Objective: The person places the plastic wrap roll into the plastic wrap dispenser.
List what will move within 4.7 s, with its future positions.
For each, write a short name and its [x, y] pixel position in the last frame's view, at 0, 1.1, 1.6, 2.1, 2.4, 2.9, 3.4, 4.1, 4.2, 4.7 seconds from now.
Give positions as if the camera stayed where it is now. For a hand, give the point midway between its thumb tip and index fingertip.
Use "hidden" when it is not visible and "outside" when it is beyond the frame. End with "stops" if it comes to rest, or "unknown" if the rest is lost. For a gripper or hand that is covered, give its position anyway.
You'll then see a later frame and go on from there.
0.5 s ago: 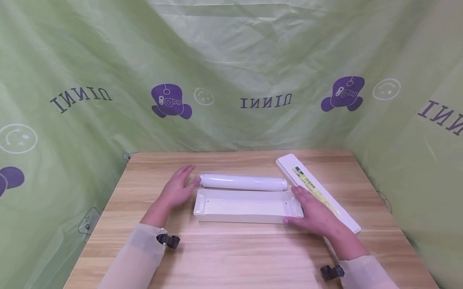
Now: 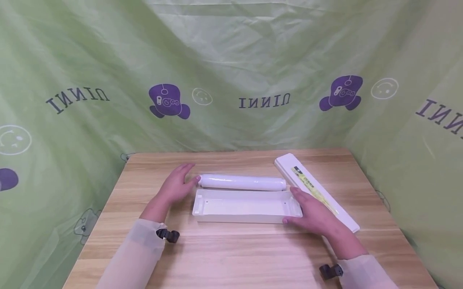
left hand: [196, 170] [202, 172] [203, 174] [206, 177] stops

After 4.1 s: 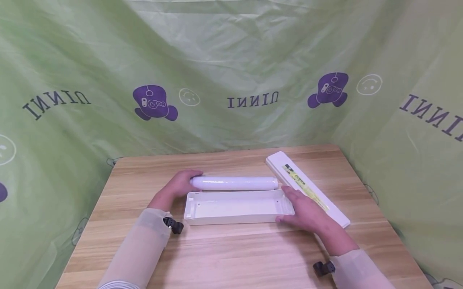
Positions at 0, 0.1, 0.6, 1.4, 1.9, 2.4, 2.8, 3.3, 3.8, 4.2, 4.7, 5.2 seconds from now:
white plastic wrap roll: [234, 184] [234, 184] [234, 184] [233, 184] [232, 185] [230, 181] [228, 178] [228, 176] [230, 175] [231, 176] [234, 179] [233, 183]

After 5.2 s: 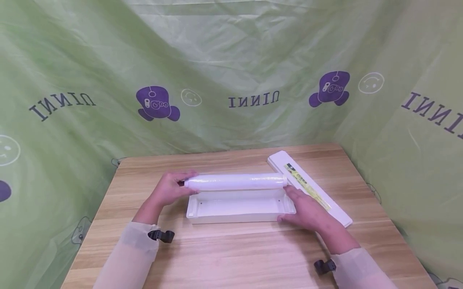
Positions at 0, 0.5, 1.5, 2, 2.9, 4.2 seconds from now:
white plastic wrap roll: [234, 182] [233, 187] [234, 195] [236, 199] [239, 200] [240, 201]
left hand: [197, 185] [194, 188] [194, 196] [197, 197] [199, 197] [203, 201]

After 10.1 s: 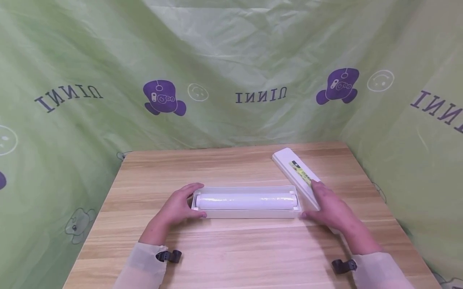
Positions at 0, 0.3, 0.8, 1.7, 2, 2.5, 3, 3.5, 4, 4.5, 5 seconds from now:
white dispenser lid with yellow-green label: [312, 184] [312, 184] [312, 184] [312, 184] [312, 184] [312, 186] [313, 185] [312, 182] [309, 179] [305, 176] [299, 174]
right hand: [309, 198] [314, 198] [321, 200] [325, 204] [325, 204] [326, 203] [328, 203] [329, 200] [327, 197] [325, 194] [322, 192]

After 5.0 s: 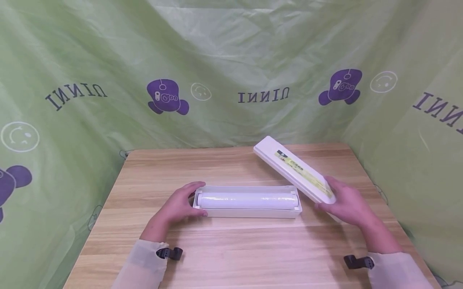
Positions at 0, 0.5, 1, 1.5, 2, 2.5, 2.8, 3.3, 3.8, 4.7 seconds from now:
white dispenser lid with yellow-green label: [300, 174] [292, 173] [284, 173] [276, 174] [268, 176] [261, 179] [257, 181] [252, 184] [249, 187] [248, 183]
left hand: [206, 200] [205, 200] [205, 200] [207, 190] [209, 176] [210, 172] [213, 172] [217, 173] [217, 178] [212, 181]
right hand: [322, 192] [316, 191] [311, 190] [304, 190] [298, 192] [292, 194] [289, 195] [283, 196] [280, 196] [281, 189]

